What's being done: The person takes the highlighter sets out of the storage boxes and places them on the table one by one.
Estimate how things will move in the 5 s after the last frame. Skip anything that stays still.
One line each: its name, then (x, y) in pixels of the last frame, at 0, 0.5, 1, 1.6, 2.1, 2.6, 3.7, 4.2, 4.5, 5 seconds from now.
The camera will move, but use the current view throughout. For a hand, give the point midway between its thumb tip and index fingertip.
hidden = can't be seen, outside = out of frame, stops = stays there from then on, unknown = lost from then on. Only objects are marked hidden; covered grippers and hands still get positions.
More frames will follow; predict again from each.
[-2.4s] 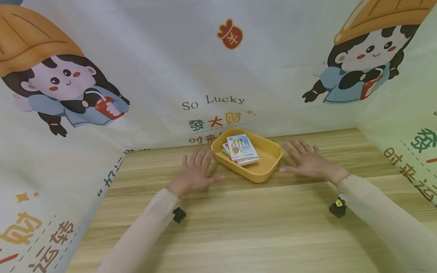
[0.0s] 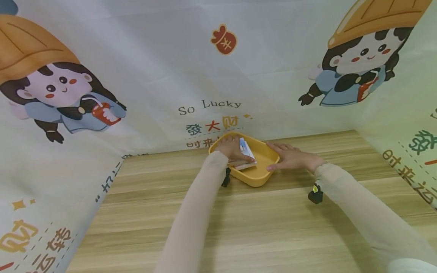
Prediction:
pastel cartoon highlighter box: hidden (242, 151) (241, 149) (240, 147) (238, 145) (237, 146) (239, 163) (242, 175) (244, 179) (249, 192)

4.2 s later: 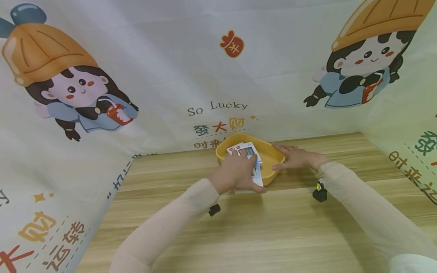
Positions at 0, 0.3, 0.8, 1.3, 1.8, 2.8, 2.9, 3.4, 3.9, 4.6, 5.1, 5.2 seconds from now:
pastel cartoon highlighter box: (248, 174) (250, 178) (255, 190) (261, 202) (266, 210) (271, 219) stops
left hand: (252, 170) (254, 173) (258, 186) (264, 196) (270, 204) (274, 213) (274, 213) (274, 214) (275, 214) (276, 215) (272, 199) (270, 193)

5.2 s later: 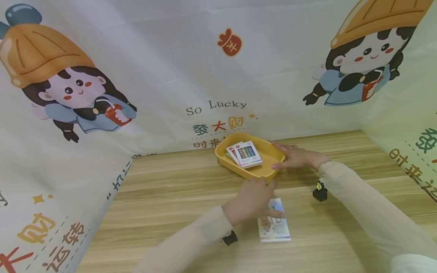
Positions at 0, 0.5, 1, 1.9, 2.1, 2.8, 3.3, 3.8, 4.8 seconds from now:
left hand: (270, 193) (254, 169) (247, 154) (246, 147) (245, 146) (248, 149) (247, 147) (250, 155) (249, 152)

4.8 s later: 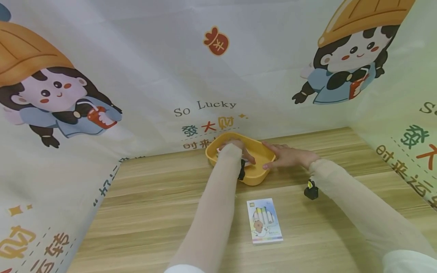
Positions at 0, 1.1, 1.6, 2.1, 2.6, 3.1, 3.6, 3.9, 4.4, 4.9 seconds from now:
white windowed highlighter box with red logo: (241, 156) (235, 148) (231, 148) (227, 148) (222, 155) (223, 162) (223, 171) (222, 178) (222, 189) (224, 198)
left hand: (240, 152) (236, 151) (232, 152) (227, 155) (223, 153) (227, 158) (228, 168) (226, 172) (226, 184) (228, 190)

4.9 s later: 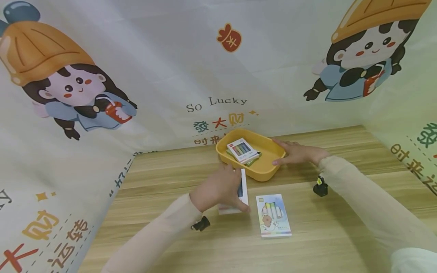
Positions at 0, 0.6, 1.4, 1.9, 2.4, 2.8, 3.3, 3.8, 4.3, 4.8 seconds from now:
white windowed highlighter box with red logo: (234, 192) (236, 200) (240, 210) (243, 215) stops
left hand: (238, 185) (241, 192) (244, 202) (246, 208) (247, 210) (248, 210) (248, 210) (248, 211) (248, 211) (249, 197)

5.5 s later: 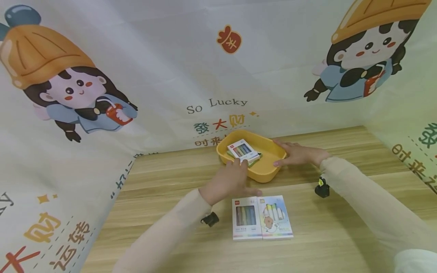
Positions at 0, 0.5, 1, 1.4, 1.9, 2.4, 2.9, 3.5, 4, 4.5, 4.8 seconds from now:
left hand: (246, 174) (244, 157) (245, 157) (245, 146) (240, 140) (239, 142) (242, 145) stops

